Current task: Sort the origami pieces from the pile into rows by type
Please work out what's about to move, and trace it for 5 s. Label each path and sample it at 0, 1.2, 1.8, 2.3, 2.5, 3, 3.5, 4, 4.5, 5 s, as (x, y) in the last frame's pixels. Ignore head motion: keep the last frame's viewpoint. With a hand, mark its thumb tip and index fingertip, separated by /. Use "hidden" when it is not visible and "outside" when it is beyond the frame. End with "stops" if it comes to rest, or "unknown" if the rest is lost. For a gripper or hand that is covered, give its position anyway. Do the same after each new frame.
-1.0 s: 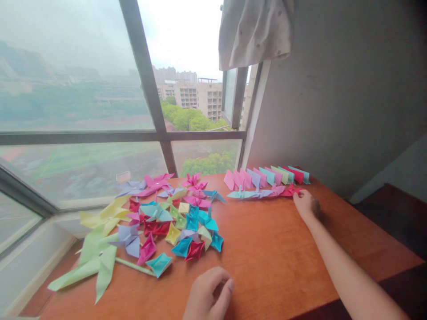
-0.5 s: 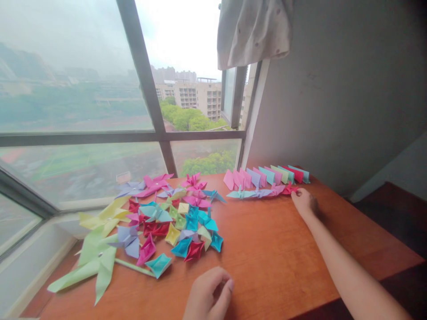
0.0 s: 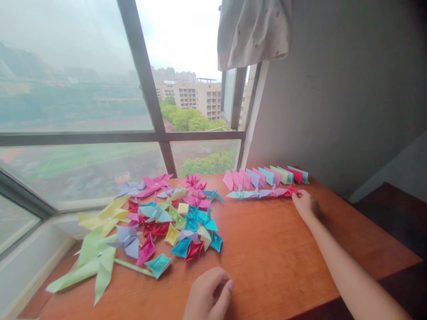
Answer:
light blue paper crane: (155, 212) (155, 212) (154, 213) (223, 241) (231, 258) (232, 279) (222, 257) (253, 241) (311, 197) (304, 190)
left hand: (230, 283)/(231, 294) (165, 229)/(166, 223) (149, 221)/(151, 220) (217, 260)/(222, 261) (225, 279)/(229, 270) (227, 288)/(225, 298) (221, 266)/(219, 277) (228, 276)/(225, 295) stops
right hand: (294, 194)/(295, 194) (263, 226)/(262, 229) (258, 231)/(258, 234) (233, 254)/(231, 246) (239, 260)/(237, 256) (243, 268)/(241, 261) (243, 268)/(241, 263) (263, 244)/(261, 244) (316, 201)/(317, 204) (309, 194)/(309, 194)

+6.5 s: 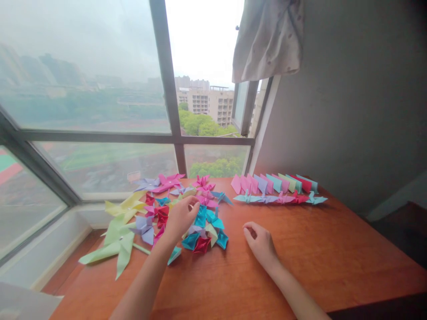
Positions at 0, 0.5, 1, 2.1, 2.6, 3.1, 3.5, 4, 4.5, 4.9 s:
magenta paper crane: (207, 202) (210, 203) (215, 204) (237, 259) (238, 265) (237, 257) (232, 251) (248, 234) (259, 206) (257, 206)
left hand: (201, 204)/(202, 206) (202, 197)/(202, 201) (208, 209)/(210, 210) (235, 270)/(232, 277) (234, 275)/(231, 284) (230, 264)/(225, 280) (227, 260)/(223, 272) (231, 266)/(228, 282) (232, 270)/(229, 286) (232, 271)/(230, 286)
right hand: (245, 229)/(242, 232) (246, 230)/(242, 232) (246, 227)/(241, 230) (243, 253)/(241, 245) (247, 248)/(244, 243) (254, 240)/(254, 239) (250, 258)/(247, 256) (255, 241)/(256, 247) (265, 210)/(267, 213) (263, 209)/(265, 212)

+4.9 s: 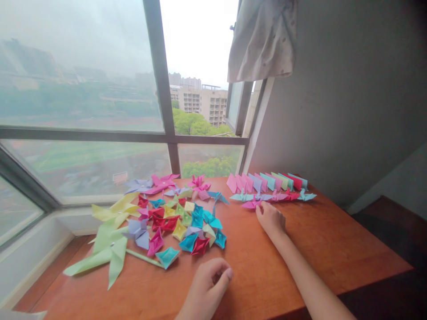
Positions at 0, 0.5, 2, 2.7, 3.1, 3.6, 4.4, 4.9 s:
light green paper crane: (185, 193) (185, 193) (185, 193) (187, 191) (204, 200) (241, 235) (242, 247) (245, 253)
left hand: (232, 270)/(231, 285) (233, 271)/(231, 286) (204, 217)/(206, 219) (185, 192)/(184, 197) (197, 206)/(199, 207) (239, 244)/(239, 249) (234, 253)/(233, 257) (242, 259)/(237, 270)
right hand: (259, 207)/(260, 210) (268, 198)/(270, 200) (246, 229)/(244, 233) (247, 228)/(243, 233) (247, 228)/(244, 231) (239, 246)/(244, 226) (248, 248)/(240, 238) (255, 241)/(251, 248)

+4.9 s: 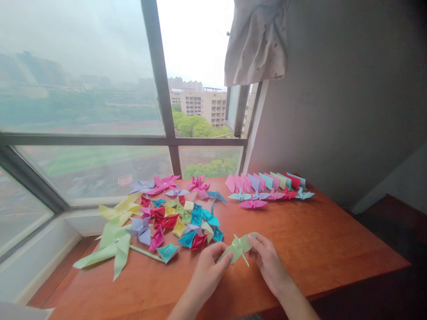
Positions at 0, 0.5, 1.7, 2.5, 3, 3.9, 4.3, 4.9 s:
light green paper crane: (239, 247) (239, 247) (276, 209) (273, 203) stops
lavender paper crane: (176, 192) (176, 192) (176, 192) (176, 192) (176, 192) (180, 192) (182, 190) (222, 213)
left hand: (236, 253)/(232, 264) (237, 250)/(233, 261) (235, 265)/(236, 275) (233, 266)/(235, 276) (233, 265)/(235, 274) (174, 187)/(172, 186) (174, 186)/(174, 188) (214, 210)/(215, 214)
right hand: (250, 237)/(246, 244) (253, 236)/(250, 243) (281, 212)/(281, 216) (274, 206)/(274, 208) (269, 209)/(270, 214) (247, 226)/(249, 233) (247, 226)/(249, 233) (247, 222)/(244, 229)

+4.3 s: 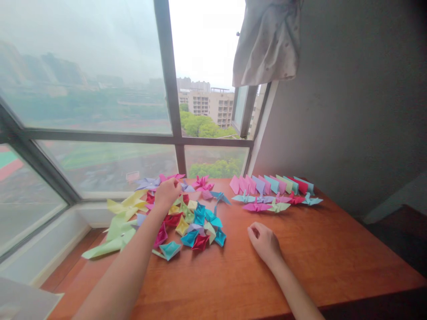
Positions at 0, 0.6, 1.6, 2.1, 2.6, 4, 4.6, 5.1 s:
lavender paper crane: (186, 188) (225, 214) (238, 229) (237, 233) (237, 236) (235, 242) (297, 216) (295, 207)
left hand: (179, 185)/(179, 187) (217, 211)/(218, 214) (234, 225)/(234, 217) (227, 232)/(228, 231) (231, 245)/(231, 250) (234, 247)/(230, 258) (236, 260)/(234, 270) (236, 261)/(235, 270)
right hand: (250, 229)/(252, 236) (251, 225)/(247, 232) (248, 229)/(245, 231) (248, 231)/(245, 235) (246, 232)/(245, 228) (237, 252)/(237, 253) (302, 219)/(304, 223) (296, 211)/(297, 214)

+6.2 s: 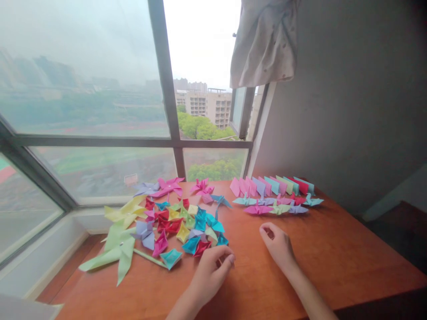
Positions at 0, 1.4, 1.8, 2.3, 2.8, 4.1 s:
turquoise paper crane: (214, 223) (214, 223) (230, 231) (237, 260) (239, 271) (318, 220)
left hand: (233, 257)/(235, 267) (208, 217)/(208, 220) (224, 233)/(225, 236) (222, 258)/(220, 259) (233, 274)/(229, 286) (234, 279)/(231, 295)
right hand: (262, 229)/(261, 232) (252, 239)/(250, 243) (252, 238)/(244, 239) (245, 256)/(242, 254) (251, 259)/(247, 253) (323, 227)/(325, 233)

